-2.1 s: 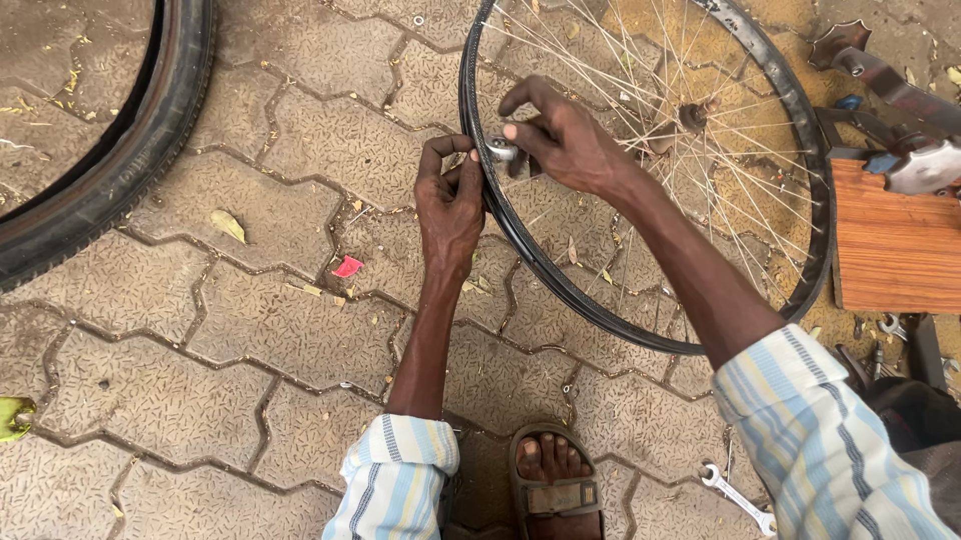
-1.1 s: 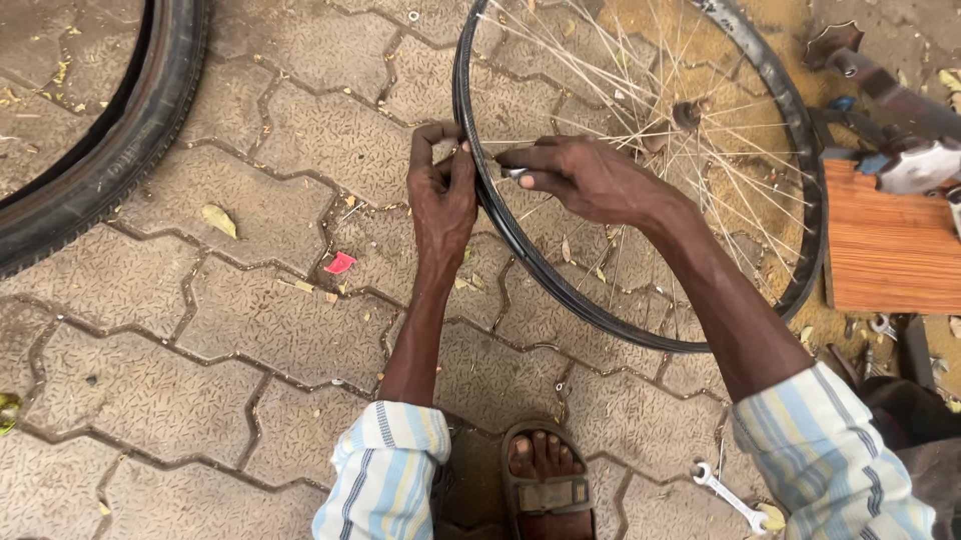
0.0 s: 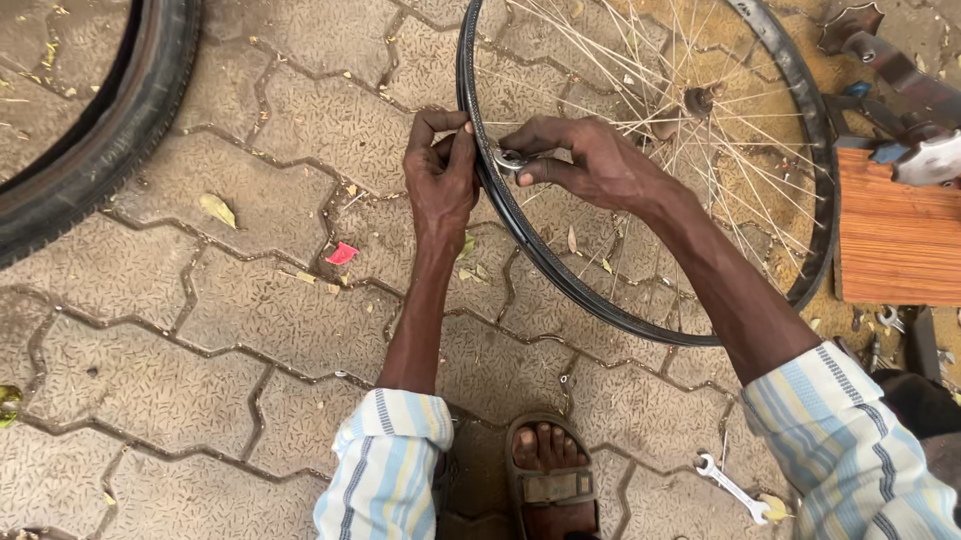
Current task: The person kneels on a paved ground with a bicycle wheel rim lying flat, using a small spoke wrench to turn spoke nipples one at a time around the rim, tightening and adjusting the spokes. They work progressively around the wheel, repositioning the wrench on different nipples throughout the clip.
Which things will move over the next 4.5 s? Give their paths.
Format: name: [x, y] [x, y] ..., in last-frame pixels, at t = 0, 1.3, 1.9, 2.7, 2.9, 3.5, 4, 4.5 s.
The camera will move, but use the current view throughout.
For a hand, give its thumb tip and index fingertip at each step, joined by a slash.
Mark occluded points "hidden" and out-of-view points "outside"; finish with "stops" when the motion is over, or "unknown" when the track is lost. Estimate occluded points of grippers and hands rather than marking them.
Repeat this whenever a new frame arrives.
black spoked bicycle wheel: [673, 118] [675, 114] [666, 115] [661, 105] [657, 105] [663, 115] stops
small round silver spoke wrench: [509, 159] [506, 153] [505, 151] [485, 118] [484, 120] [490, 124] [489, 114] [496, 126]
left hand: [469, 128]/[466, 123] [428, 155]/[459, 161] [476, 172]/[496, 167] [457, 130]/[464, 120] [454, 129]/[467, 118] [458, 138]/[486, 139] [456, 137]/[471, 118] [465, 138]/[495, 135]
right hand: [526, 174]/[501, 151] [513, 160]/[489, 145] [484, 117]/[491, 149] [491, 111]/[476, 98] [487, 109]/[474, 100] [477, 95]/[489, 113] [499, 118]/[478, 99] [475, 96]/[485, 120]

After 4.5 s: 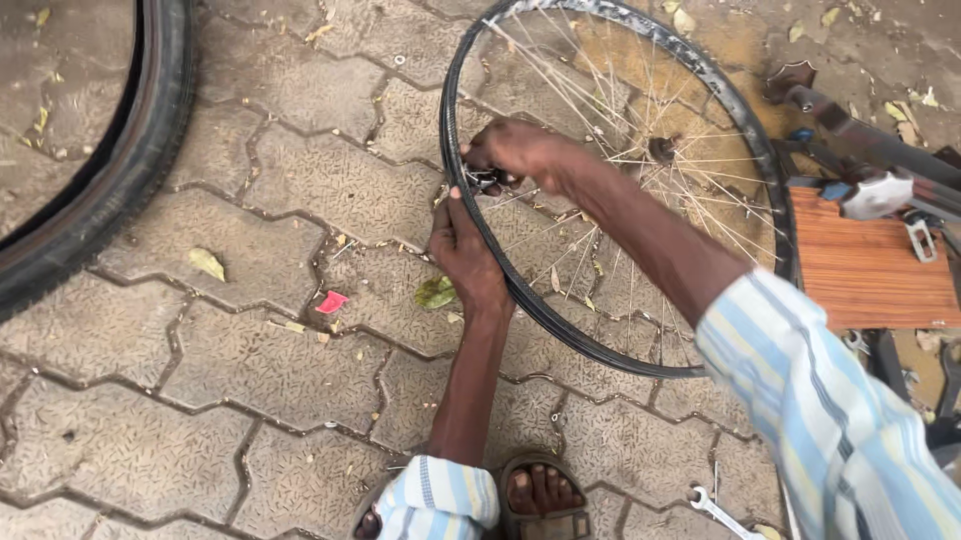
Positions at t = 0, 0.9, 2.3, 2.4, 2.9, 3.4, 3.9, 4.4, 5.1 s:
left hand: [455, 191]/[483, 187] [451, 189]/[474, 185] [445, 182]/[459, 185] [446, 185]/[456, 181] [448, 188]/[468, 182] [449, 184]/[474, 186] [458, 183]/[478, 192] [452, 178]/[471, 188] [456, 172]/[470, 187]
right hand: [462, 151]/[471, 172] [469, 139]/[482, 171] [477, 166]/[464, 152] [477, 145]/[471, 156] [474, 172]/[461, 155] [464, 141]/[469, 163] [464, 132]/[476, 164] [473, 151]/[482, 178] [484, 161]/[475, 159]

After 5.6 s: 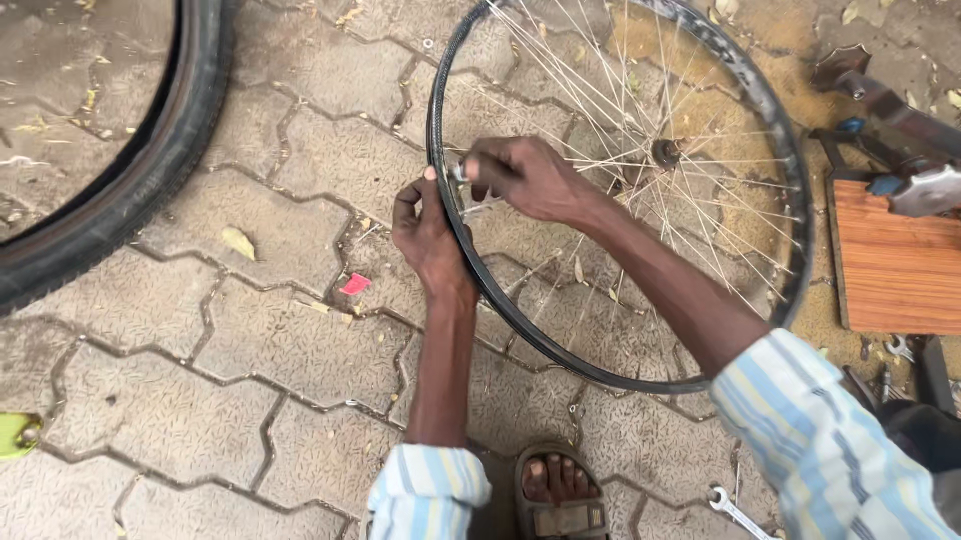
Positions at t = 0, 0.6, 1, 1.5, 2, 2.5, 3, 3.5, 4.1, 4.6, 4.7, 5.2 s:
left hand: [431, 174]/[440, 185] [429, 170]/[426, 158] [431, 164]/[432, 155] stops
right hand: [469, 170]/[466, 167] [458, 144]/[459, 138] [464, 141]/[463, 134] [461, 134]/[469, 140] [461, 146]/[459, 135] [466, 173]/[459, 144] [462, 165]/[461, 139] [465, 153]/[462, 126] [465, 149]/[461, 142] [468, 160]/[461, 144] [466, 157]/[466, 134] [458, 161]/[463, 138]

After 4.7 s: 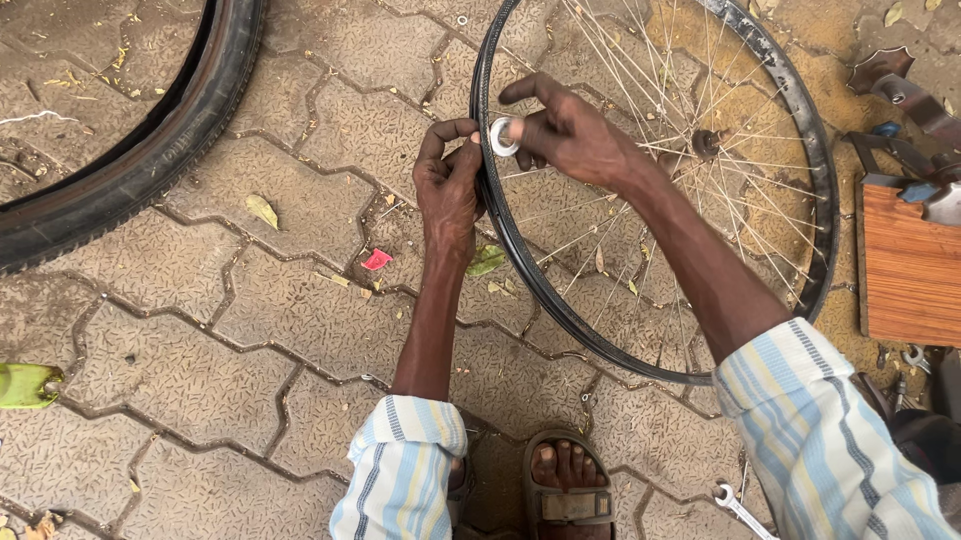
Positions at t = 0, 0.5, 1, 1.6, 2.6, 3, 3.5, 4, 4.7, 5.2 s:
small round silver spoke wrench: [505, 135] [504, 136] [524, 107] [509, 169] [506, 163] [497, 157] [497, 154] [504, 154] stops
left hand: [479, 136]/[476, 128] [481, 142]/[475, 128] [472, 135]/[466, 138] [444, 150]/[462, 156] [460, 176]/[473, 186] [473, 161]/[481, 160] stops
right hand: [509, 134]/[508, 111] [501, 137]/[504, 115] [518, 118]/[513, 98] [514, 196]/[498, 155] [505, 149]/[499, 152] [492, 147]/[493, 142] [505, 150]/[495, 141] [509, 133]/[499, 130] [512, 165]/[510, 132] [518, 148]/[508, 127]

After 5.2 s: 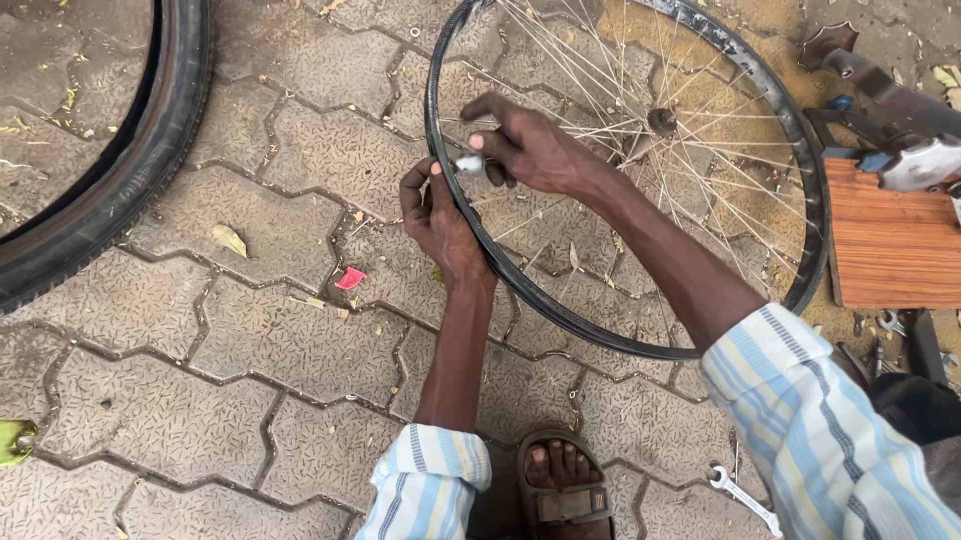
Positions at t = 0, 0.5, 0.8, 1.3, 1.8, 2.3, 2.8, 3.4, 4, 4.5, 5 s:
small round silver spoke wrench: [470, 164] [468, 160] [465, 164] [465, 160] [467, 167] [465, 166] [460, 165] [468, 164] [469, 169] [491, 151] [480, 199]
right hand: [476, 154]/[466, 133] [473, 146]/[471, 136] [470, 178]/[466, 146] [474, 145]/[469, 136] [473, 149]/[465, 140] [467, 149]/[468, 144] [469, 164]/[459, 147] [470, 172]/[462, 143] [468, 159]/[466, 144] [494, 161]/[485, 133] [493, 224]/[468, 181]

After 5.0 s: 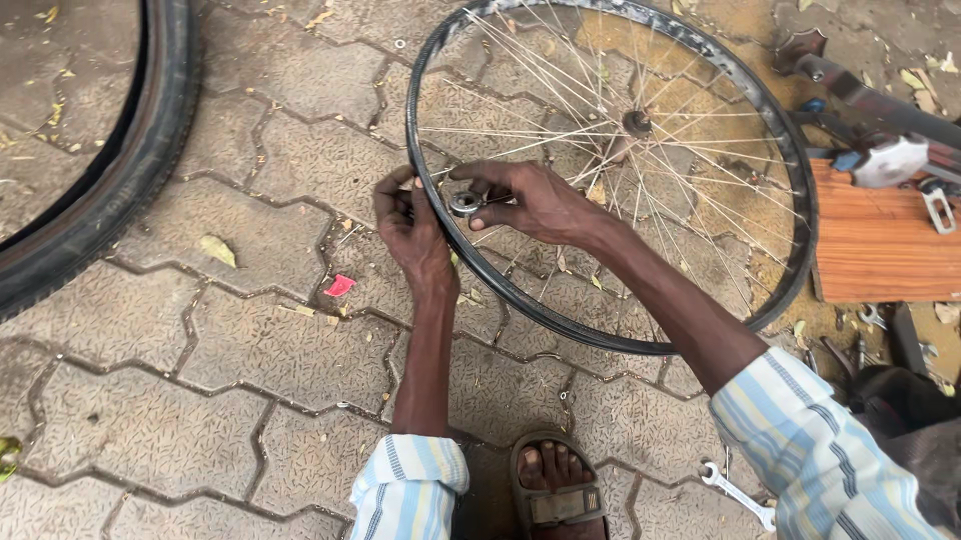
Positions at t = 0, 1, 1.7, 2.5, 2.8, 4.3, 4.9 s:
small round silver spoke wrench: [466, 201] [459, 209] [464, 192] [467, 168] [469, 159] [474, 160] [477, 162]
left hand: [421, 183]/[418, 180] [421, 180]/[418, 174] [423, 159]/[425, 164] [431, 124]/[435, 128] [432, 124]/[435, 125] [443, 113]/[445, 116] [441, 121]/[443, 123]
right hand: [479, 225]/[453, 184] [445, 192]/[452, 203] [470, 208]/[449, 177] [461, 159]/[469, 170] [467, 176]/[455, 142] [482, 170]/[469, 151] [489, 146]/[480, 160]

